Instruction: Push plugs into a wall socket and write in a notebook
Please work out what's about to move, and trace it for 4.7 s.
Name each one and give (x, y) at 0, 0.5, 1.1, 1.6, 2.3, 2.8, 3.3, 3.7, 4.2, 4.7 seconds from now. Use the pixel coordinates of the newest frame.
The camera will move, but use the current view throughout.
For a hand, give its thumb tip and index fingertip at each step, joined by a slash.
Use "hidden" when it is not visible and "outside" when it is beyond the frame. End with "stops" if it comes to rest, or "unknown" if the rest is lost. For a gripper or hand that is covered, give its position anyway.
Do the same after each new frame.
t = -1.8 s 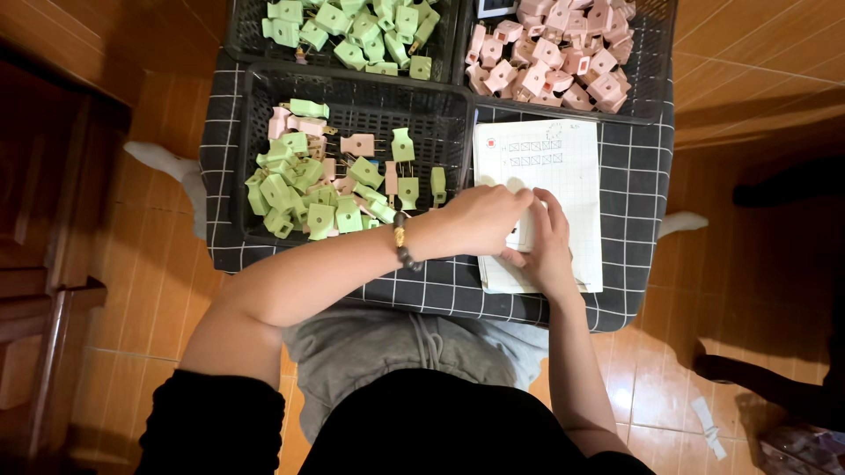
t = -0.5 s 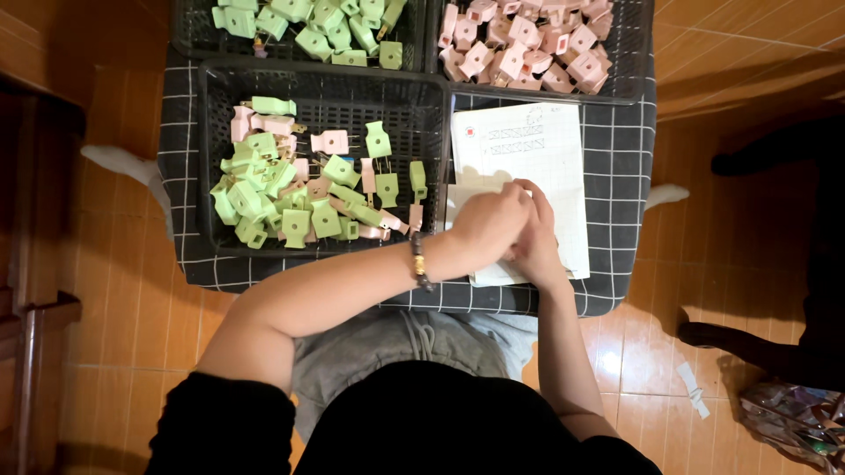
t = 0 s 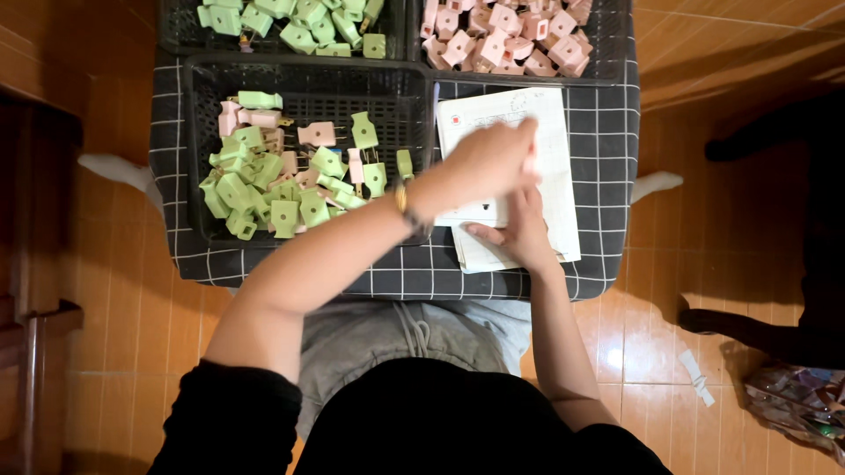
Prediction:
purple pen: (436, 100) hidden hidden (595, 217) (595, 143) (616, 125) (613, 97) (620, 113) (594, 126) (579, 151)
left hand: (540, 183)/(529, 153) (463, 139)/(466, 77) (450, 136)/(440, 139) (561, 210)/(558, 202) (505, 351)/(504, 346) (503, 319)/(492, 328) (496, 326)/(480, 332) stops
right hand: (461, 231)/(499, 171) (469, 234)/(496, 177) (510, 209)/(511, 186) (507, 193)/(520, 196) (543, 110)/(554, 121) (553, 108)/(560, 134) (586, 97)/(635, 70) (577, 124)/(634, 65) (585, 122)/(588, 90) (555, 121)/(551, 116)

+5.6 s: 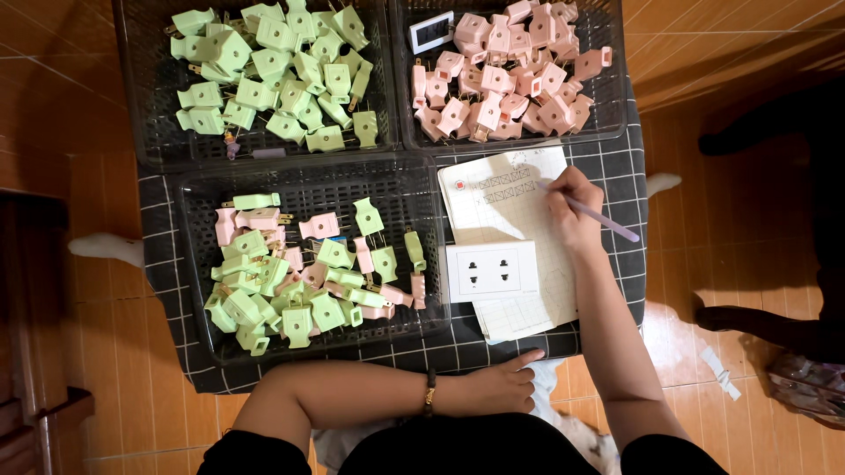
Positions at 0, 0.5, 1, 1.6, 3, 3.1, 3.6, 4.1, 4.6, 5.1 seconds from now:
pink plug: (319, 226) (319, 226) (319, 226) (319, 226) (319, 226) (324, 224) (428, 315) (466, 330) (457, 349) (446, 319)
purple pen: (590, 214) (594, 227) (587, 231) (623, 225) (606, 262) stops
left hand: (528, 394)/(512, 402) (532, 403)/(531, 400) (144, 305)/(117, 286) (196, 281)/(179, 267) (311, 241)/(306, 223) (320, 239)/(309, 217) (412, 334)/(404, 302) (426, 310)/(441, 290) (433, 403)/(430, 330) (418, 297)/(432, 269)
right hand: (555, 192)/(551, 197) (557, 198)/(556, 199) (556, 201)/(556, 202) (610, 183)/(605, 182) (478, 280)/(466, 235) (465, 312)/(455, 256) (479, 347)/(485, 261) (485, 367)/(502, 298) (485, 397)/(477, 296) (441, 360)/(470, 312)

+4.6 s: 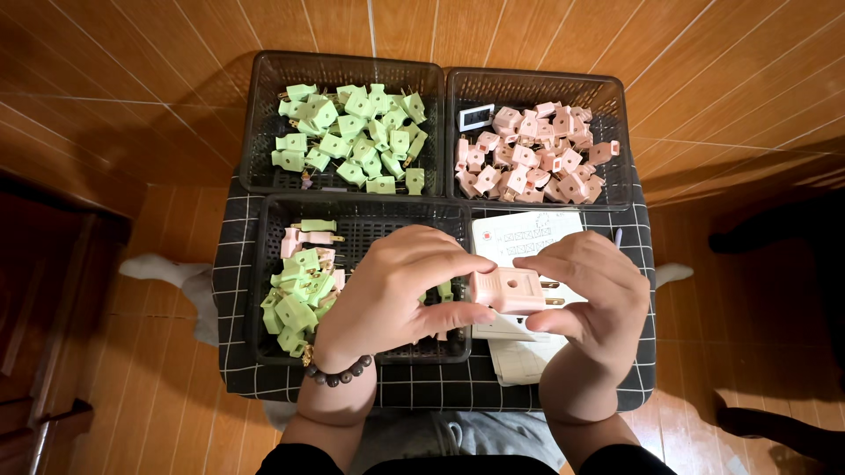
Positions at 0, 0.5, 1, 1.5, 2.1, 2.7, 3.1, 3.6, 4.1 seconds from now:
pink plug: (508, 290) (498, 276) (494, 303) (522, 297) (527, 289) (528, 296) (541, 311) (530, 307) (531, 297)
left hand: (491, 320)/(491, 272) (474, 269)/(494, 234) (523, 347)/(515, 294) (513, 328)/(501, 267) (492, 288)/(510, 296) (505, 294)/(522, 257) (522, 326)/(544, 281) (501, 325)/(503, 267) (493, 292)/(510, 246)
right hand: (528, 327)/(522, 265) (491, 311)/(519, 267) (484, 304)/(495, 255) (532, 336)/(542, 266) (529, 305)/(540, 272) (515, 324)/(567, 290) (526, 328)/(615, 285) (533, 331)/(617, 278) (523, 318)/(578, 282)

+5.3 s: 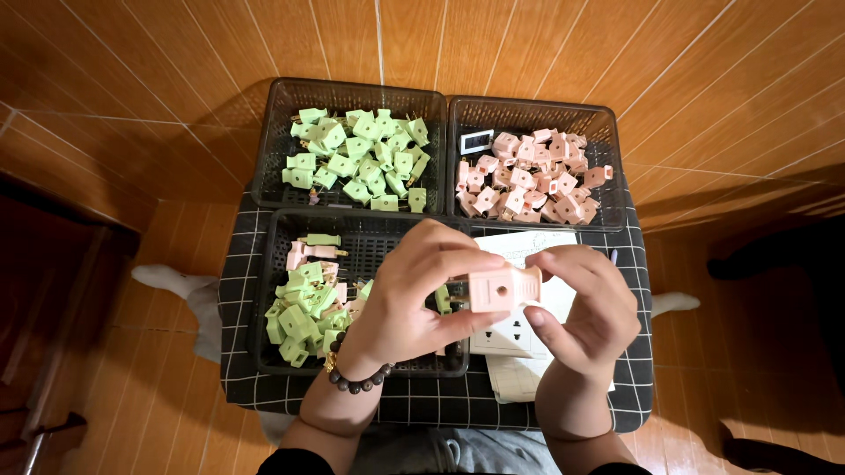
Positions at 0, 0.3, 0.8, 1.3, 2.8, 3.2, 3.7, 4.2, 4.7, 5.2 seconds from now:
pink plug: (503, 289) (506, 292) (473, 293) (469, 289) hidden (502, 270) hidden hidden hidden hidden
purple pen: (614, 257) (614, 257) (614, 257) (614, 257) (614, 257) (614, 257) (614, 257) (614, 257) (636, 277) (657, 268)
white wall socket: (502, 332) (502, 332) (502, 332) (511, 314) (501, 290) (506, 296) (510, 291) (516, 296) (506, 297) (506, 297)
left hand: (504, 313)/(501, 262) (509, 324)/(505, 263) (499, 317)/(496, 266) (474, 307)/(472, 273) (534, 299)/(538, 278) (501, 288)/(510, 292) (498, 300)/(499, 306) (518, 319)/(515, 291) (605, 292)/(641, 211) (553, 424)/(573, 424)
right hand: (528, 304)/(544, 258) (521, 305)/(531, 268) (489, 337)/(503, 288) (504, 343)/(504, 282) (508, 322)/(519, 275) (497, 325)/(516, 272) (497, 324)/(515, 268) (499, 327)/(518, 272) (594, 275)/(605, 252) (647, 275)/(632, 255)

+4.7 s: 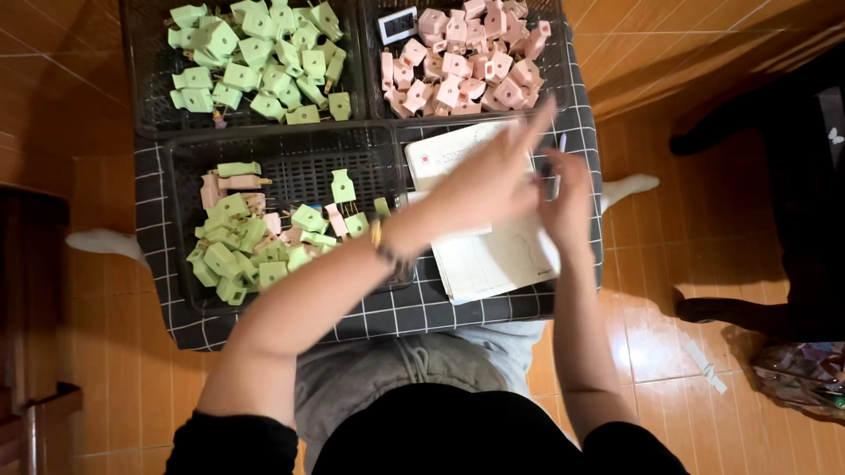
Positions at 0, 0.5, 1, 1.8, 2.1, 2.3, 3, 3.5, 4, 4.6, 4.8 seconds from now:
purple pen: (557, 169) (591, 158) (610, 170) (549, 179) (540, 177) (535, 176) (577, 180) (542, 191) (494, 170) stops
left hand: (533, 190)/(560, 90) (502, 325)/(521, 322) (500, 312)/(503, 316) (499, 300)/(495, 309) (499, 301)/(496, 309) (499, 300)/(496, 309) (177, 255)/(175, 234) (164, 261)/(166, 245) (193, 249)/(169, 241) (191, 244)/(171, 236) (186, 241)/(172, 231)
right hand: (535, 174)/(544, 147) (589, 165)/(573, 146) (632, 142)/(618, 143) (513, 161)/(510, 158) (509, 161)/(507, 158) (508, 158)/(506, 156) (574, 153)/(579, 144) (557, 171)/(548, 141) (345, 236)/(327, 223) (307, 262)/(293, 241) (307, 261)/(295, 242)

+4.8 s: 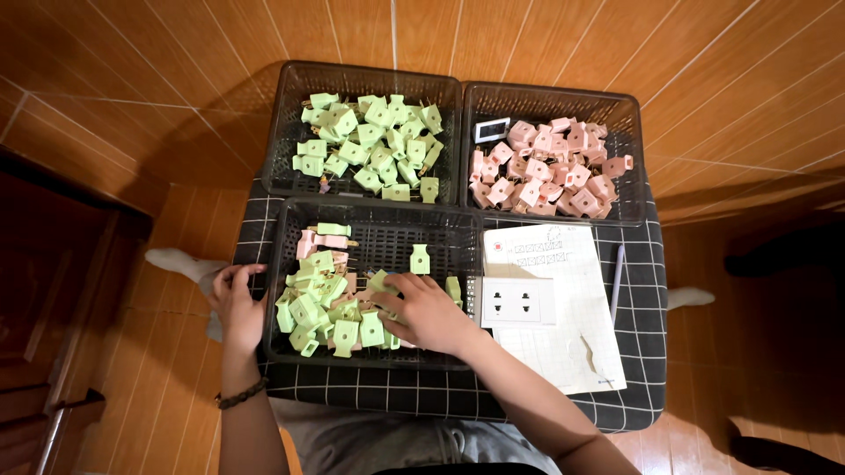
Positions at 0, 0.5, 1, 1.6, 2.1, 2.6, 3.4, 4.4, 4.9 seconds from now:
green plug: hidden hidden (412, 317) (409, 310) (481, 289) (528, 292) (518, 298) (512, 269) (521, 282)
left hand: (274, 277)/(264, 266) (272, 283)/(265, 271) (277, 286)/(264, 273) (277, 279)/(263, 273) (322, 295)/(297, 273) (504, 313)/(524, 282) (513, 341)/(509, 278) (513, 311)/(500, 255) (514, 318)/(505, 262)
right hand: (382, 319)/(375, 299) (399, 327)/(391, 312) (409, 335)/(395, 305) (401, 326)/(393, 301) (481, 296)/(493, 284) (530, 312)/(549, 285) (548, 325)/(550, 289) (526, 294)/(518, 252) (567, 318)/(543, 293)

